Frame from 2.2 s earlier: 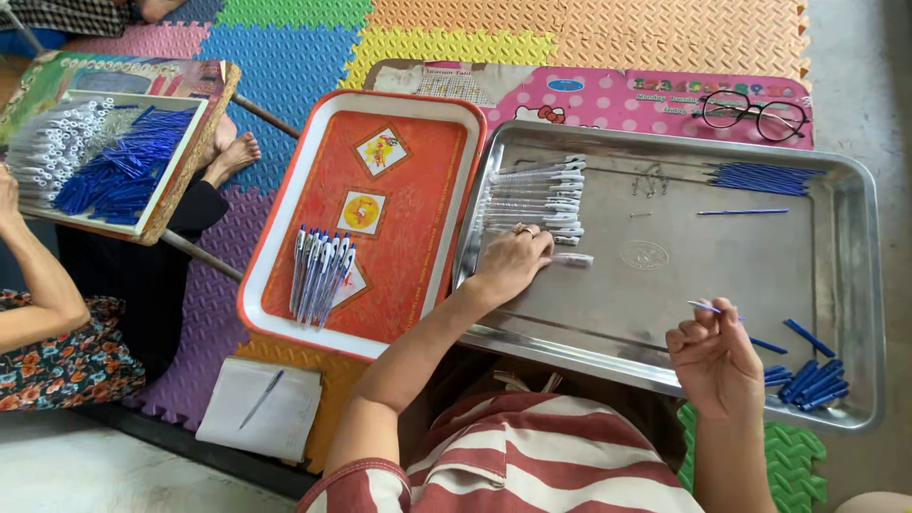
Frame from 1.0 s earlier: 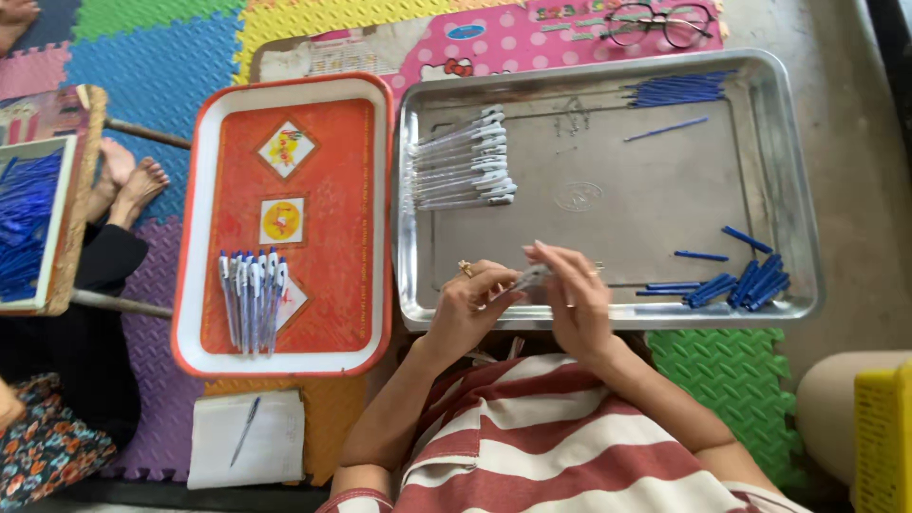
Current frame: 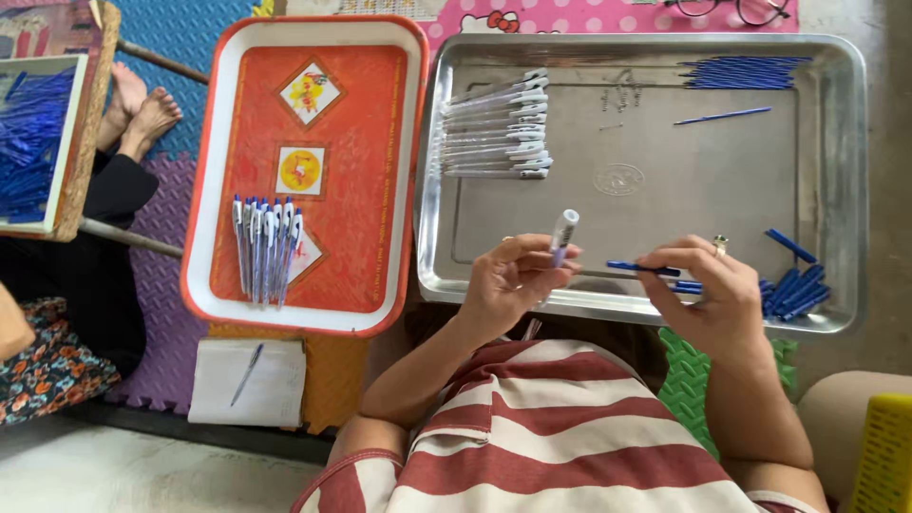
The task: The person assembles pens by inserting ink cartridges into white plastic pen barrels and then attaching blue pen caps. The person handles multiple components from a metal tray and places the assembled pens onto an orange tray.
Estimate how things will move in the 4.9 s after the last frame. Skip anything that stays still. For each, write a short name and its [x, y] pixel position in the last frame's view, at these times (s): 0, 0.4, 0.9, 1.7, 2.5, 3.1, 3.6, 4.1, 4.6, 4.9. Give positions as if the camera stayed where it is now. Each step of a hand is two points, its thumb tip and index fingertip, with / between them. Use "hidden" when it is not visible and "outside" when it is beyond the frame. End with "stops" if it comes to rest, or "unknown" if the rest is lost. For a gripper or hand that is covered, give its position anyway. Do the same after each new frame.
clear and white pen barrel: [563, 239] [576, 253] [595, 276] [606, 274] [614, 264] [619, 266] [607, 262] [593, 278] [596, 282] [606, 279]
blue pen cap: [644, 268] [613, 275] [676, 244] [649, 230] [654, 230] [673, 239] [661, 246] [661, 249] stops
left hand: [564, 283]/[563, 249] [574, 285]/[573, 260] [587, 298]/[590, 274] [593, 316]/[589, 289] [602, 308]/[600, 281] [603, 275]/[605, 252] [595, 268]/[594, 256] [590, 281]/[592, 263] [594, 286]/[588, 282] [601, 284]/[603, 270]
right hand: [641, 267]/[644, 266] [622, 283]/[605, 265] [692, 240]/[673, 229] [641, 239]/[621, 246] [663, 262]/[662, 204] [588, 274]/[610, 205] [643, 278]/[585, 218] [640, 260]/[607, 274] [644, 255]/[603, 277] [599, 285]/[608, 227]

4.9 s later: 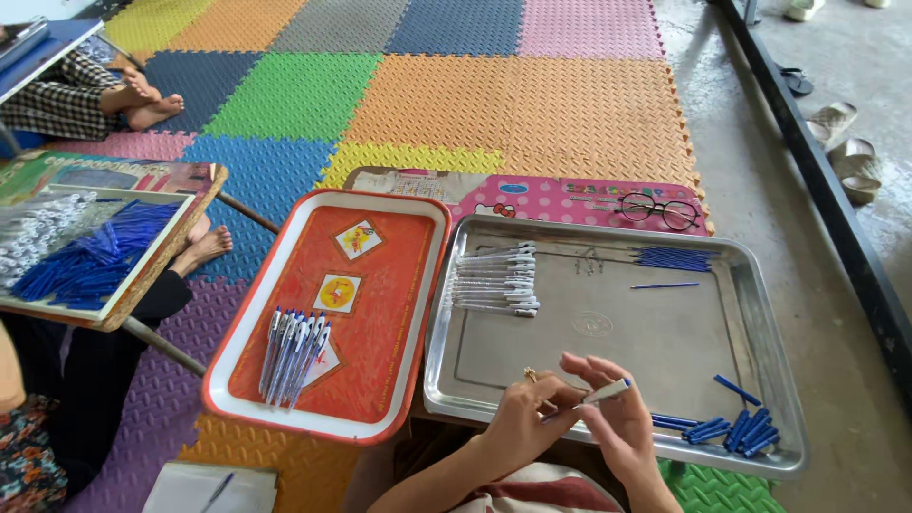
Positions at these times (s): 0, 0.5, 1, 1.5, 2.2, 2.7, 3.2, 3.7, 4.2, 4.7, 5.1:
clear and white pen barrel: [587, 400] [520, 362] [318, 349] [322, 351] [327, 364] stops
blue pen cap: [627, 382] [449, 346] [339, 324] [338, 324] [346, 326] stops
thin blue ink cartridge: [665, 285] [665, 285] [665, 285] [665, 285] [657, 289] [662, 288] [673, 364] [645, 379] [626, 369] [623, 383] [641, 379]
small metal spring: hidden hidden hidden hidden hidden hidden [597, 291] [574, 368] [577, 372] hidden hidden
left hand: [584, 410]/[586, 399] [520, 369]/[518, 365] [328, 356]/[314, 340] [327, 355]/[311, 340] [590, 275]/[593, 275] [589, 274]/[591, 278] [592, 303]/[601, 288] [570, 379]/[567, 353] [572, 381]/[575, 362] [528, 339]/[540, 325] [510, 327]/[516, 315]
right hand: [583, 408]/[586, 361] [577, 399]/[597, 348] [578, 387]/[585, 352] [580, 397]/[585, 362] [672, 294]/[670, 293] [670, 297]/[673, 293] [668, 375]/[658, 358] [657, 383]/[669, 378] [631, 374]/[632, 368] [635, 388]/[627, 377] [651, 384]/[647, 377]

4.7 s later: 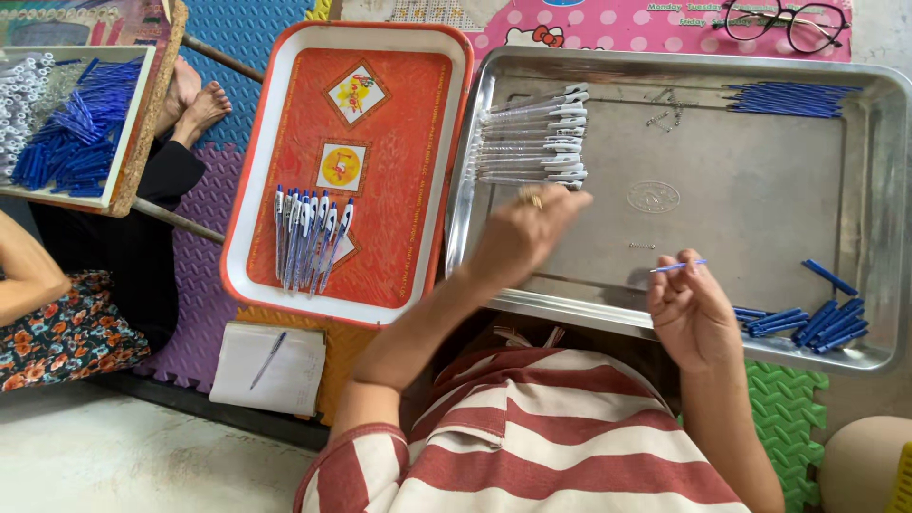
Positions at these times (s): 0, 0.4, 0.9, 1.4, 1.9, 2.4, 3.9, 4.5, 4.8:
thin blue ink cartridge: [678, 265] [704, 263] [700, 250] [602, 274] hidden hidden hidden hidden hidden
clear and white pen barrel: [534, 178] [539, 174] [595, 240] [555, 282] [534, 276] [585, 269] [624, 296] [620, 309] [642, 269]
blue pen cap: [829, 276] [829, 276] [829, 276] [829, 276] [823, 268] [734, 273] [681, 248] [675, 239] [707, 192]
left hand: [565, 214]/[582, 198] [544, 195]/[551, 181] [579, 251]/[593, 234] [556, 294]/[560, 270] [536, 290]/[532, 272] [586, 289]/[591, 261] [615, 319]/[642, 272] [619, 328]/[663, 283] [639, 290]/[679, 241]
right hand: [692, 269]/[684, 256] [714, 267]/[711, 258] [715, 252]/[717, 247] [596, 280]/[594, 268] [820, 272]/[819, 254] [723, 279]/[722, 268] [698, 234]/[680, 230] [682, 238]/[663, 241] [697, 197]/[679, 200]

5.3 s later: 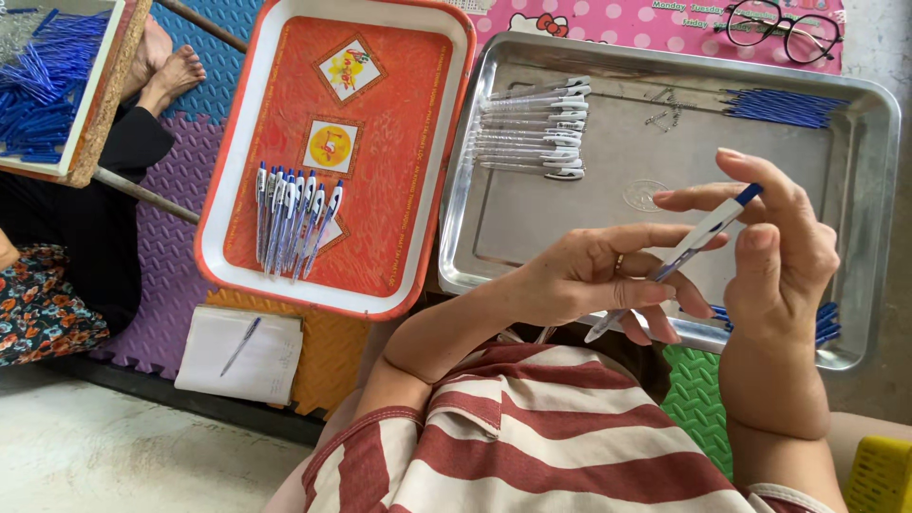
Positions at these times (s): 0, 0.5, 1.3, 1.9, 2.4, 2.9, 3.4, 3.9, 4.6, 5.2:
clear and white pen barrel: [673, 264] [675, 266] [642, 289] [637, 293] [636, 304] [629, 295] [505, 222] [328, 216] [323, 211] [317, 229]
blue pen cap: [748, 194] [740, 206] [706, 290] [688, 281] [686, 297] [678, 282] [458, 217] [329, 180] stops
left hand: [658, 292]/[708, 236] [662, 299]/[700, 229] [618, 291]/[636, 288] [617, 305]/[639, 293] [622, 310]/[632, 314] [615, 307]/[643, 269] [521, 226]/[533, 194] [341, 216]/[321, 198] [332, 216]/[319, 195] [523, 164]/[536, 145]
right hand: [759, 227]/[720, 162] [735, 249]/[709, 168] [723, 266]/[647, 317] [619, 287]/[619, 277] [686, 276]/[630, 324] [607, 295]/[613, 271] [617, 283]/[627, 236] [600, 278]/[608, 243] [590, 280]/[591, 254] [588, 280]/[584, 260]

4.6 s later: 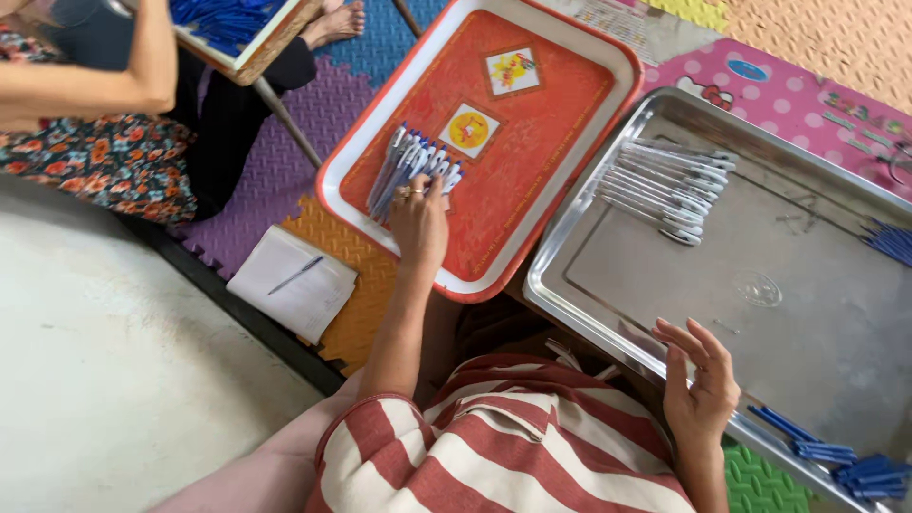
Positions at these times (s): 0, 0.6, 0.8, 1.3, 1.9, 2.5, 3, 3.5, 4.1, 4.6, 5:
thin blue ink cartridge: hidden hidden hidden hidden [906, 255] [870, 346] outside outside [761, 330] [815, 364] outside
clear and white pen barrel: hidden hidden hidden hidden hidden hidden hidden hidden hidden [646, 196] [762, 247]
left hand: [441, 198]/[439, 176] [640, 219]/[661, 206] [781, 234]/[777, 240] [777, 233]/[777, 234] [783, 236]/[778, 231] [751, 263]/[752, 257] [867, 296]/[900, 278] [864, 314]/[896, 292] [750, 311]/[784, 278] [642, 196]/[672, 194] [714, 227]/[765, 230]
right hand: [673, 349]/[687, 326] [670, 349]/[676, 328] [671, 353]/[672, 339] outside outside [844, 379]/[850, 350] outside outside [783, 341]/[775, 335] [827, 375]/[824, 363] outside

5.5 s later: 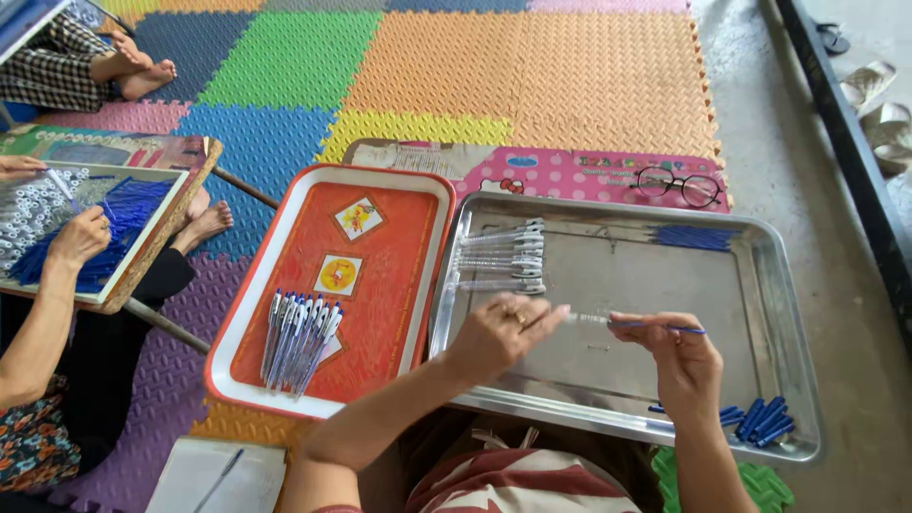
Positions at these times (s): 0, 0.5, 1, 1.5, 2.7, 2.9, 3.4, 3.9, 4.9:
clear and white pen barrel: [570, 318] [554, 365] [472, 308] [486, 312] [574, 313] [590, 317] [606, 333] [606, 326] [593, 327]
blue pen cap: hidden hidden hidden hidden [631, 350] [656, 338] [669, 292] [648, 280] [614, 279]
left hand: [546, 318]/[561, 312] [543, 383]/[552, 366] [466, 307]/[482, 286] [479, 314]/[498, 292] [591, 343]/[598, 331] [596, 352]/[613, 318] [593, 352]/[618, 331] [596, 354]/[624, 332] [591, 351]/[617, 321]
right hand: [657, 328]/[649, 324] [574, 358]/[561, 332] [716, 402]/[709, 373] [748, 411]/[719, 399] [640, 366]/[644, 342] [669, 342]/[663, 334] [680, 284]/[678, 277] [633, 289]/[630, 285] [625, 316]/[619, 269]

